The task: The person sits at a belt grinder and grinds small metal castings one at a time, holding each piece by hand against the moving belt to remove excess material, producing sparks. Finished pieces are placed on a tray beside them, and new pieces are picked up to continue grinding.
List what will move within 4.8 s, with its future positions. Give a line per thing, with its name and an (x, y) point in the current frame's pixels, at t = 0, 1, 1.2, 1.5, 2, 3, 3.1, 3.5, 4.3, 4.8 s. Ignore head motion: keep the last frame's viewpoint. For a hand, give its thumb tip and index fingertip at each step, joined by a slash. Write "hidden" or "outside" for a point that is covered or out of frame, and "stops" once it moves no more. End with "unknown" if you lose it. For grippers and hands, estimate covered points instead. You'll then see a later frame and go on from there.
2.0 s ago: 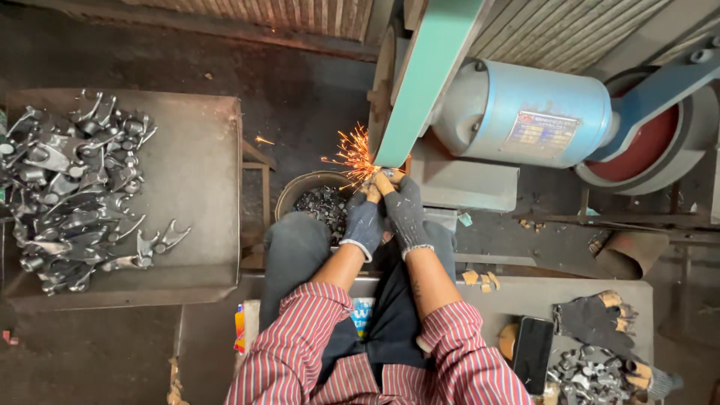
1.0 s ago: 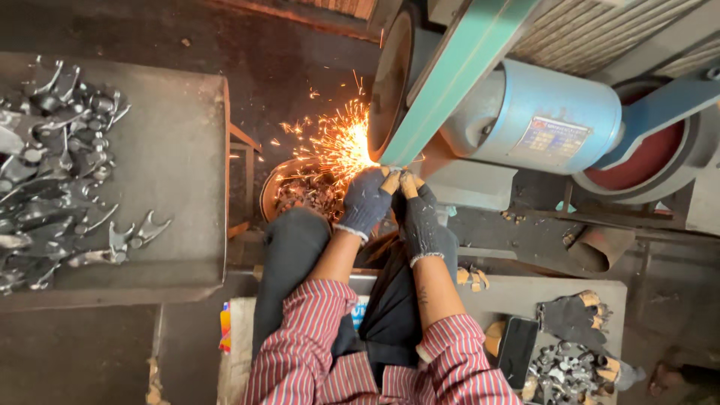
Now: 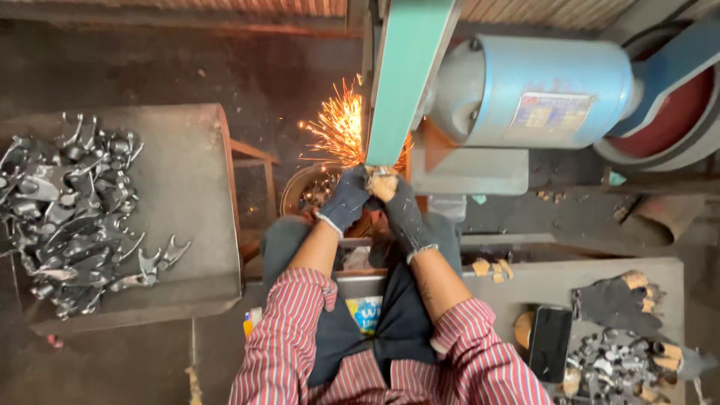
forked metal casting: (378, 171) (389, 214) (378, 173) (381, 182) (383, 198) (404, 161) (409, 163) (347, 237) hidden hidden
forked metal casting: (171, 254) (171, 254) (171, 254) (171, 254) (171, 254) (171, 254) (171, 254) (239, 223) (368, 165) (392, 168)
left hand: (387, 183)/(395, 176) (397, 248)/(398, 220) (389, 176)/(399, 173) (378, 172)/(386, 174) (389, 222)/(390, 184) (417, 161)/(422, 165) (400, 181)/(394, 170) (182, 235)/(177, 223) (368, 173)/(366, 167) (392, 170)/(392, 167)
right hand: (374, 182)/(371, 175) (402, 247)/(395, 204) (372, 201)/(367, 173) (373, 208)/(373, 180) (386, 206)/(388, 188) (385, 160)/(393, 154) (419, 157)/(402, 155) (347, 255)/(347, 234) (374, 161)/(358, 162) (401, 168)/(392, 179)

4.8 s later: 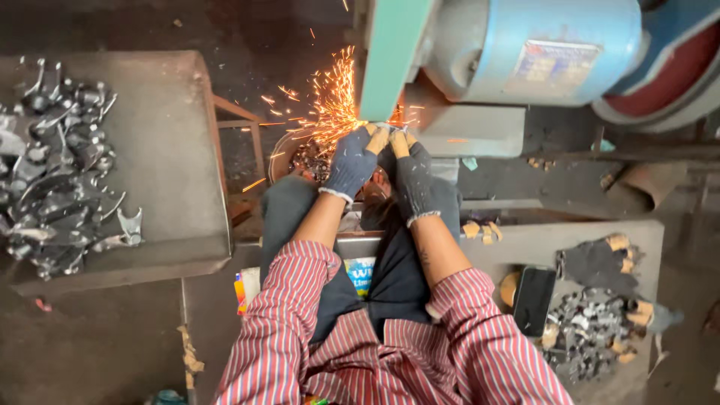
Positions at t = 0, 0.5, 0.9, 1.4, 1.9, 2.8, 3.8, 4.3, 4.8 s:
forked metal casting: (385, 127) (399, 128) (380, 138) (375, 126) (380, 133) (389, 127) (372, 136) (373, 153) (376, 193)
left hand: (385, 129)/(384, 127) (398, 142)/(402, 135) (369, 158)/(372, 146) (376, 137)/(372, 126) (372, 142)/(383, 139) (391, 133)/(389, 132) (379, 143)/(385, 134) (375, 182)/(381, 156) (388, 221)/(386, 184)
right hand: (394, 127)/(384, 139) (415, 134)/(407, 128) (378, 145)/(380, 134) (376, 129)/(369, 134) (377, 135)/(377, 132) (401, 127)/(391, 129) (361, 148)/(360, 129) (365, 169)/(374, 131) (378, 213)/(377, 183)

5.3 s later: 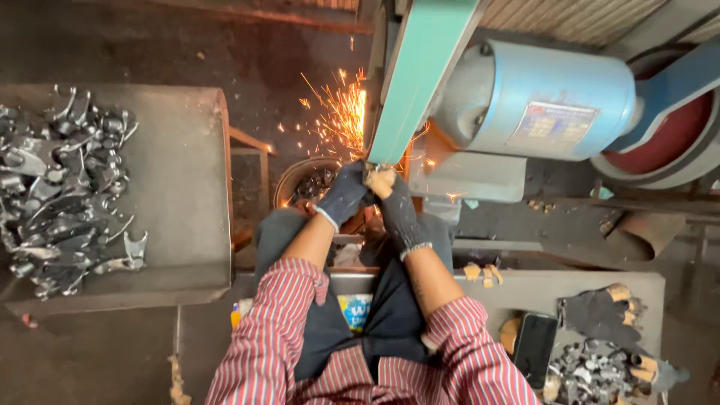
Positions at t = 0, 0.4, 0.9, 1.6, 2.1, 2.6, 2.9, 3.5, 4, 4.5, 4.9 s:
forked metal casting: (377, 169) (378, 177) (372, 170) (406, 158) (339, 231) hidden hidden hidden hidden hidden hidden
forked metal casting: (135, 247) (135, 247) (135, 247) (135, 247) (247, 231) (360, 214) (370, 165) (379, 163) (399, 182) (372, 164) (375, 170)
left hand: (378, 175)/(386, 177) (384, 193)/(390, 178) (366, 173)/(365, 168) (415, 167)/(417, 168) (149, 230)/(140, 220) (361, 221)/(357, 216) (369, 176)/(364, 165) (377, 167)/(378, 163) (398, 197)/(390, 172) (366, 175)/(368, 166) (380, 176)/(376, 168)
right hand: (368, 182)/(366, 178) (373, 197)/(372, 179) (375, 176)/(371, 177) (389, 174)/(397, 155) (349, 243)/(353, 218) (377, 212)/(364, 205) (377, 160)/(363, 166) (388, 166)/(381, 162) (412, 184)/(418, 165) (372, 167)/(365, 167) (385, 160)/(368, 161)

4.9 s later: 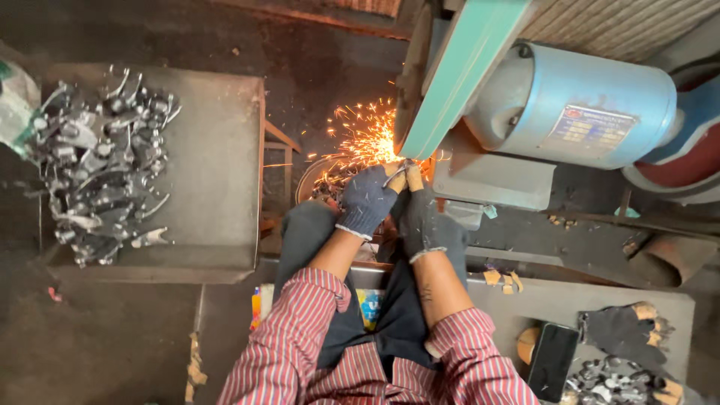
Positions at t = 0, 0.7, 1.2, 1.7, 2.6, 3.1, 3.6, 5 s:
forked metal casting: (403, 168) (402, 163) (421, 163) (428, 164) (405, 169) (407, 229) (404, 175) (433, 173)
left hand: (406, 175)/(403, 168) (398, 167)/(403, 161) (416, 166)/(412, 164) (427, 172)/(422, 168) (415, 189)/(422, 173) (422, 260)/(415, 207) (407, 177)/(416, 175) (428, 189)/(417, 172)
right hand: (413, 160)/(396, 160) (404, 163)/(401, 163) (424, 163)/(415, 164) (432, 178)/(425, 173) (397, 177)/(391, 174) (391, 251)/(393, 220) (396, 183)/(395, 168) (439, 173)/(429, 174)

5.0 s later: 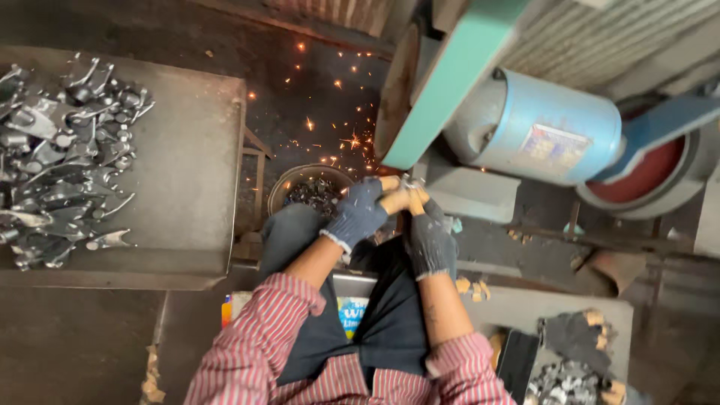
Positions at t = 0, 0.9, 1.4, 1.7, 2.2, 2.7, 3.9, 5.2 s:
forked metal casting: (409, 183) (330, 233) hidden hidden hidden hidden hidden hidden
forked metal casting: (110, 240) (282, 243) (366, 244) (381, 175) (399, 174) (402, 175) (383, 172) (400, 173)
left hand: (404, 199)/(393, 183) (170, 217)/(166, 203) (367, 253)/(355, 241) (380, 186)/(378, 180) (382, 176)/(384, 177) (395, 177)/(395, 174) (381, 179)/(375, 172) (398, 177)/(397, 174)
right hand: (415, 185)/(405, 185) (323, 244)/(330, 220) (369, 226)/(359, 233) (389, 174)/(373, 173) (395, 182)/(394, 179) (408, 182)/(399, 180) (393, 170)/(375, 170) (409, 174)/(400, 173)

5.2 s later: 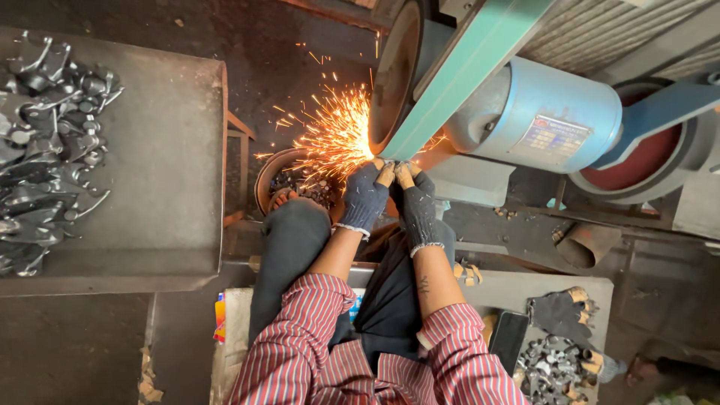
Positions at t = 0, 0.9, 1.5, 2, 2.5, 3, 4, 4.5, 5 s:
forked metal casting: (395, 163) (353, 225) (359, 219) (379, 173) (379, 171) (382, 231) (371, 173) (368, 159) (407, 166)
left hand: (391, 165)/(390, 161) (357, 263)/(352, 229) (361, 236)/(359, 218) (389, 167)/(396, 172) (379, 182)/(389, 166) (402, 264)/(398, 221) (374, 185)/(381, 170) (364, 167)/(361, 160) (405, 190)/(397, 186)
right hand: (402, 161)/(393, 160) (340, 230)/(346, 231) (348, 229)/(353, 217) (371, 189)/(370, 166) (364, 186)/(364, 185) (384, 234)/(362, 229) (363, 179)/(360, 175) (369, 172)/(362, 171) (415, 163)/(406, 165)

